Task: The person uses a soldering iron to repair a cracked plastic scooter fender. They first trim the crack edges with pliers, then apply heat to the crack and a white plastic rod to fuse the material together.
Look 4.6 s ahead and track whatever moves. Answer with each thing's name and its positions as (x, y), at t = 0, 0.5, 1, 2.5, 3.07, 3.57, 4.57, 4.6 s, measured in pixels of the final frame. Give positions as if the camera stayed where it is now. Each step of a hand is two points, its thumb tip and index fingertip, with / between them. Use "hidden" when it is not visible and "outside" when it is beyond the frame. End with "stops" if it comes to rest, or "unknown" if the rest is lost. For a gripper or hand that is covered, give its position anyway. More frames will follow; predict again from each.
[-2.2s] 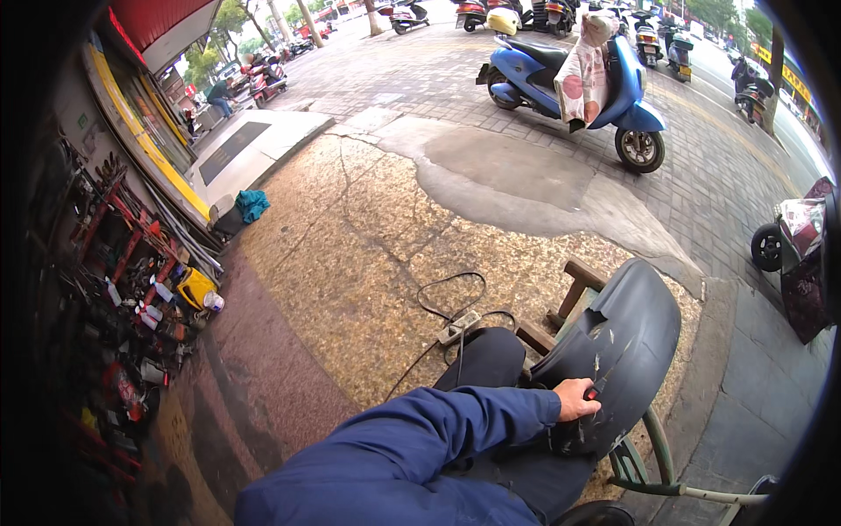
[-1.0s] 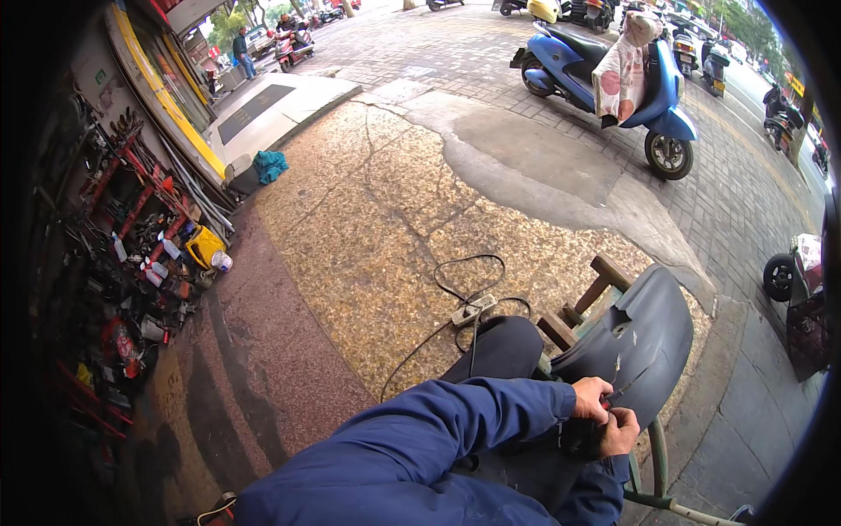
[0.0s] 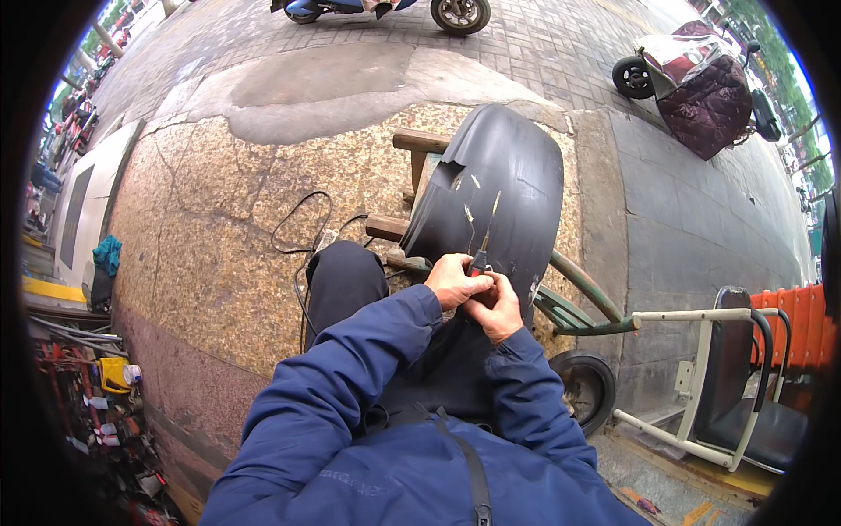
black soldering iron with red switch: (480, 262) (488, 268) (492, 269) (476, 299) (466, 299) (472, 294) (466, 285) (466, 285)
cracked black plastic scooter fender: (497, 204) (497, 204) (496, 203) (450, 253) (455, 251) (461, 239) stops
short white plastic rod: hidden hidden (428, 198) (372, 260) (412, 233) (421, 226) (427, 216) (427, 216)
left hand: (487, 282)/(484, 274) (472, 269)/(484, 266) (422, 197)/(419, 199) (366, 260)/(367, 265) (401, 233)/(404, 231) (414, 223)/(415, 225) (418, 215)/(416, 217) (418, 214)/(416, 216)
right hand: (464, 298)/(476, 275) (463, 297)/(475, 274) (468, 296)/(479, 277) (457, 342)/(467, 305) (459, 339)/(466, 304) (466, 332)/(473, 300) (460, 318)/(474, 286) (460, 318)/(474, 286)

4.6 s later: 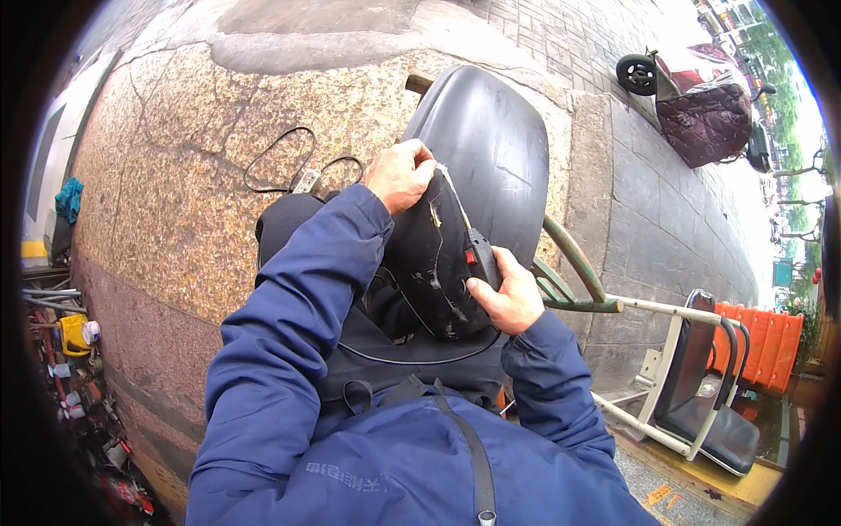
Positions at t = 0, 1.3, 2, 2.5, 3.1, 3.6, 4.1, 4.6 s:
left hand: (430, 164)/(425, 165) (437, 180)/(428, 181) (437, 186)/(434, 183) (441, 187)/(438, 181) (439, 185)/(435, 183) (439, 182)/(435, 179) stops

